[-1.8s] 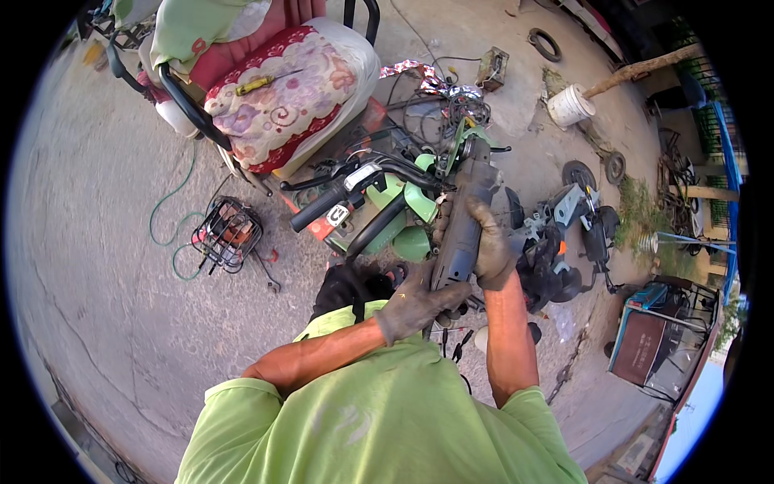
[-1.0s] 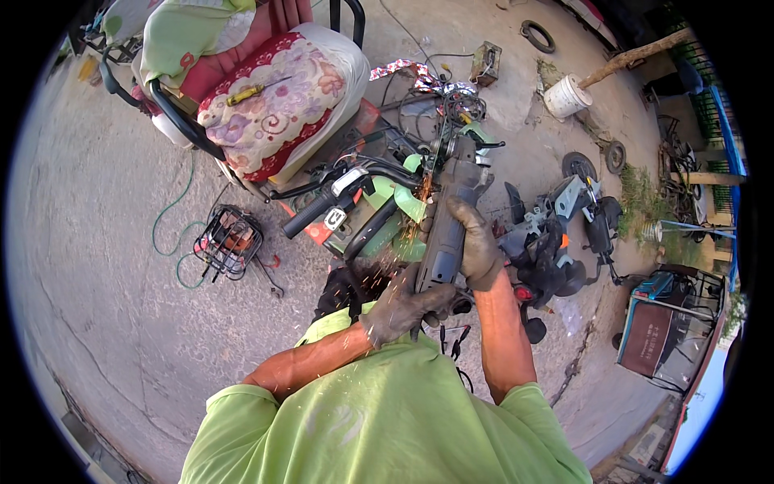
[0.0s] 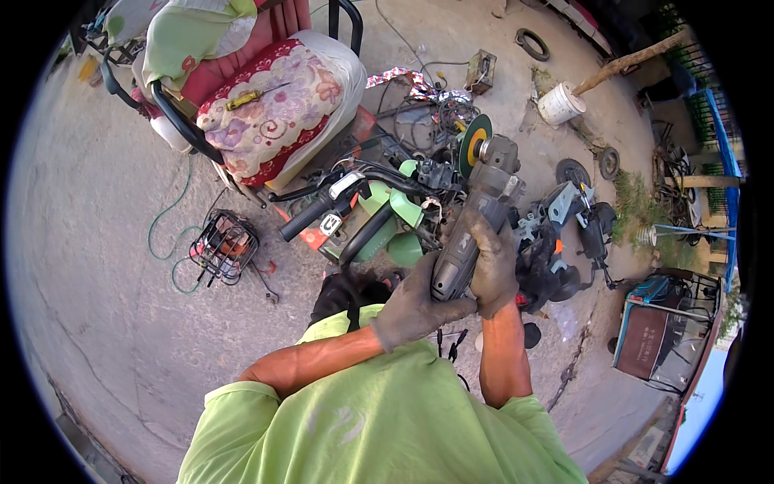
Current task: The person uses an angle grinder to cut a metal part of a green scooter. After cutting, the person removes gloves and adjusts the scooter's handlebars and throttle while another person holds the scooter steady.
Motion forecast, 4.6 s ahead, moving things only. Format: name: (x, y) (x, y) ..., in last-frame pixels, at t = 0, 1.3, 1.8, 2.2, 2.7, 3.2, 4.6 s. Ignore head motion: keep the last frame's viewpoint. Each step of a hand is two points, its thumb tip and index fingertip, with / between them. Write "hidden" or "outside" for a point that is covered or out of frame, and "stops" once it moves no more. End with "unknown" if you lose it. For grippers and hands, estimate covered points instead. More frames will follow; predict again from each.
angle grinder with green disc: (478, 212) (387, 194) (372, 191) stops
left hand: (468, 300)/(446, 255) (386, 196)/(390, 183) (368, 187)/(372, 179) (376, 190)/(375, 180) (381, 191)/(377, 181) stops
right hand: (473, 214)/(467, 204) (355, 241)/(408, 204) (346, 232)/(389, 205) (345, 233)/(395, 204) (345, 233)/(395, 204) (345, 230)/(389, 203) (341, 227)/(382, 206)

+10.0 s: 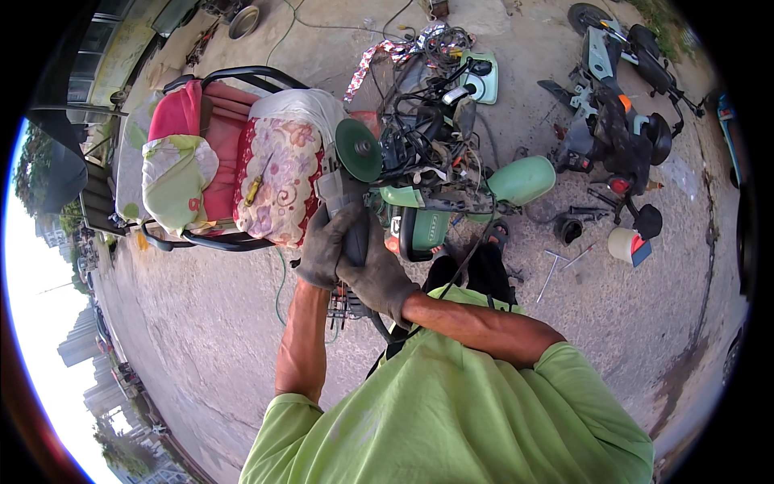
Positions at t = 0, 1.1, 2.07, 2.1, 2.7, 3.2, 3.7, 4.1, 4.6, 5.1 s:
angle grinder with green disc: (351, 204) (354, 204) (356, 200) (359, 199) (457, 200) (636, 201) (653, 184) (659, 160) (621, 116) (574, 92)
dark grey power cord: (476, 246) (476, 246) (476, 246) (476, 246) (476, 246) (476, 246) (476, 246) (570, 181) (565, 178) (521, 131)
left hand: (350, 206)/(355, 196) (351, 208)/(355, 196) (322, 148)/(348, 147) (325, 146)/(350, 145) (400, 132)/(418, 127) (569, 150)/(572, 154) (600, 169)/(607, 175) (575, 201)/(574, 202) (559, 159)/(571, 173) (538, 112)/(538, 108)
right hand: (336, 259)/(371, 209) (336, 260)/(372, 209) (409, 271)/(416, 210) (412, 266)/(422, 204) (475, 277)/(495, 224) (608, 253)/(580, 251) (642, 231)/(622, 230) (646, 182)/(630, 186) (623, 123)/(609, 134) (563, 107)/(567, 116)

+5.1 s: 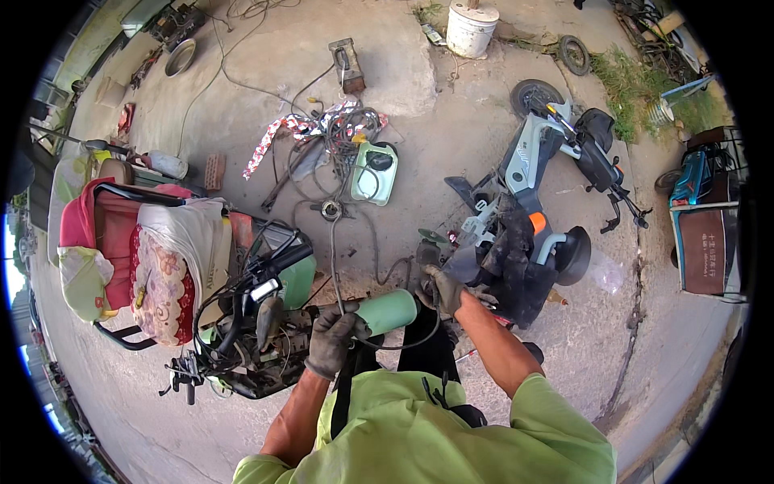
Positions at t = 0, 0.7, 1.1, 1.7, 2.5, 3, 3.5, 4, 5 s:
angle grinder with green disc: (429, 266) (431, 219) (430, 208) (424, 219) stops
dark grey power cord: (342, 317) (353, 355) (361, 354) (417, 306) (388, 268) (415, 252) (403, 282) (430, 235) (431, 142)
yellow extension socket: (359, 140) (359, 140) (359, 140) (359, 140) (359, 140) (359, 140) (376, 170) (394, 203) (420, 228)
left hand: (350, 316)/(355, 308) (387, 295)/(396, 285) (391, 287)/(400, 284) (422, 296)/(423, 286) (367, 211)/(374, 201) (386, 268)/(395, 255) (336, 204)/(351, 204) (419, 225)/(427, 220) (404, 226)/(402, 208)
right hand: (423, 267)/(424, 279) (425, 221)/(426, 228) (427, 216)/(424, 224) (405, 225)/(396, 235) (417, 251)/(406, 250) (381, 200)/(362, 197) (447, 336)/(427, 329) (406, 221)/(408, 174) (407, 127)/(391, 132)

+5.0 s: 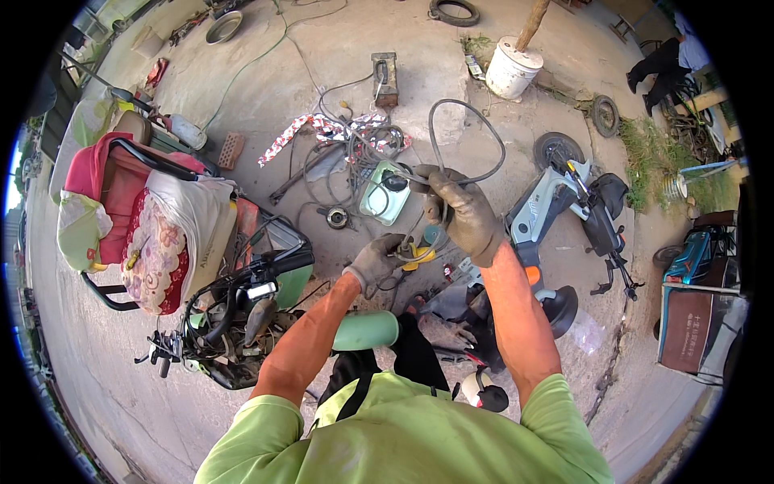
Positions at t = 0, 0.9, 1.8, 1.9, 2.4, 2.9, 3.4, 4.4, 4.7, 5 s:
dark grey power cord: (450, 175) (379, 238) (419, 214) (429, 204) (406, 221) (406, 221) (406, 221) (406, 221) (406, 221) hidden
yellow extension socket: (418, 255) (388, 276) (461, 248) (475, 217) (468, 204) stops
left hand: (408, 259)/(409, 240) (400, 258)/(411, 256) (422, 231)/(420, 234) (446, 214)/(442, 214) (401, 305)/(401, 302) (310, 376)/(311, 366) (248, 391)/(252, 381) (219, 424)/(220, 415) (180, 395)/(183, 387) (157, 380)/(160, 372)
right hand: (438, 175)/(420, 174) (413, 264)/(410, 271) (480, 228)/(487, 223) (495, 205)/(502, 200) (475, 302)/(473, 299) (446, 282)/(442, 280) (431, 366)/(426, 364) (396, 367)/(400, 361) (379, 394)/(382, 390) (330, 416)/(335, 411)

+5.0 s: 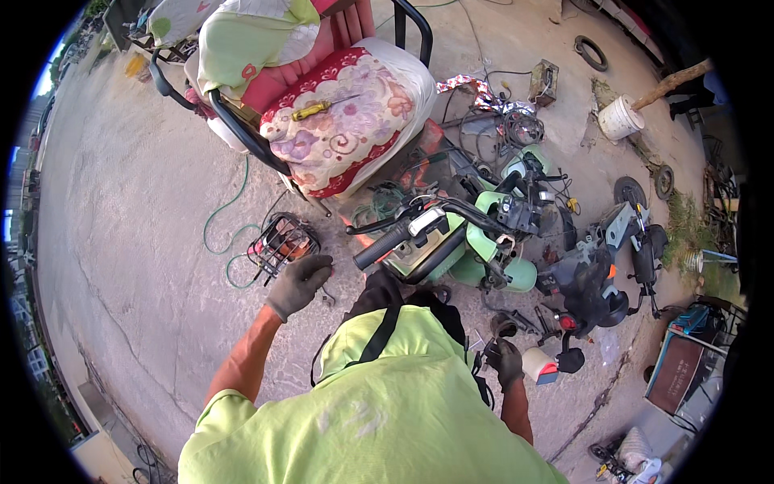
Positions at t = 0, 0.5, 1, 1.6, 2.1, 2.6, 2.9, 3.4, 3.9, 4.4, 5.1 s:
black scooter handlebar: (490, 223) (490, 223) (487, 234) (487, 230) (492, 240) (512, 241) (518, 233) (543, 227) (520, 228) (516, 219) (508, 236)
left hand: (328, 272)/(329, 262) (314, 250)/(317, 241) (354, 177)/(362, 172) (391, 167)/(401, 166) (511, 164)/(513, 172) (511, 175)/(512, 183) (532, 163)/(541, 175) (561, 172)/(560, 184) (544, 188)/(536, 196) (546, 173)/(540, 182) (566, 191)/(556, 196)
right hand: (502, 341)/(498, 338) (503, 316)/(500, 309) (397, 246)/(410, 239) (380, 239)/(392, 239) (381, 225)/(384, 232) (390, 218)/(393, 230) (382, 255)/(394, 257) (441, 315)/(442, 312) (394, 387)/(413, 337) (415, 376)/(412, 324) (536, 250)/(551, 254)

